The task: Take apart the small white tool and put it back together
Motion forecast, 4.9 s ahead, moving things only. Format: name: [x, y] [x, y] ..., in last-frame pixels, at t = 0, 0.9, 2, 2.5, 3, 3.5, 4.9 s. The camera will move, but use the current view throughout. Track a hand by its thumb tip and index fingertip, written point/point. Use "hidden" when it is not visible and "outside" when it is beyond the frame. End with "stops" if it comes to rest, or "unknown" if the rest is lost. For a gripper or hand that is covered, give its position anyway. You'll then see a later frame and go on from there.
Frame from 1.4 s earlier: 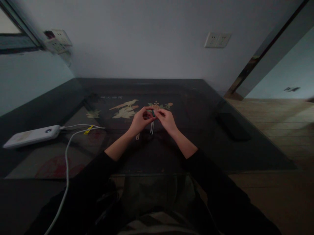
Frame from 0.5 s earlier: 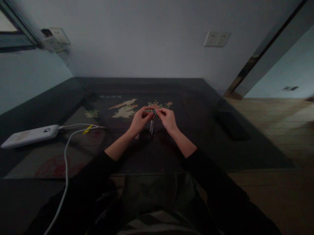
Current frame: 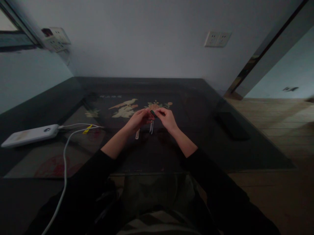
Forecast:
small white cleaning brush: [138, 131] [138, 131] [139, 127] [141, 123] [166, 103] [158, 116] [158, 122]
small dark razor blade cartridge: [153, 114] [152, 115] [134, 98] [135, 98] [156, 113] [158, 120] [156, 122]
left hand: [150, 108]/[151, 113] [153, 116]/[149, 117] [130, 95]/[134, 100] [131, 95]/[132, 101] [155, 113]/[152, 116] [160, 122]/[159, 122] [161, 126]/[157, 124]
right hand: [154, 111]/[153, 114] [151, 112]/[152, 117] [134, 123]/[140, 122] [140, 120]/[143, 120] [161, 112]/[163, 111] [160, 123]/[159, 123] [160, 125]/[158, 128]

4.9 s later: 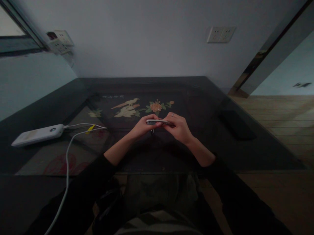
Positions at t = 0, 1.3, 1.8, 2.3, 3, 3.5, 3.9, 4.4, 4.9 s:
small white cleaning brush: [159, 121] [168, 114] [166, 116] stops
small dark razor blade cartridge: [157, 121] [156, 114] stops
left hand: [162, 125]/[158, 123] [157, 117]/[155, 120] [158, 118]/[157, 120] [157, 118]/[156, 119] [156, 117]/[158, 119] [157, 116]/[155, 119] stops
right hand: [161, 124]/[159, 127] [171, 122]/[165, 118] [171, 123]/[165, 118] [172, 123]/[167, 116] [172, 123]/[167, 117] [172, 123]/[168, 117] [171, 123]/[167, 118] [171, 125]/[166, 115] [171, 124]/[166, 115]

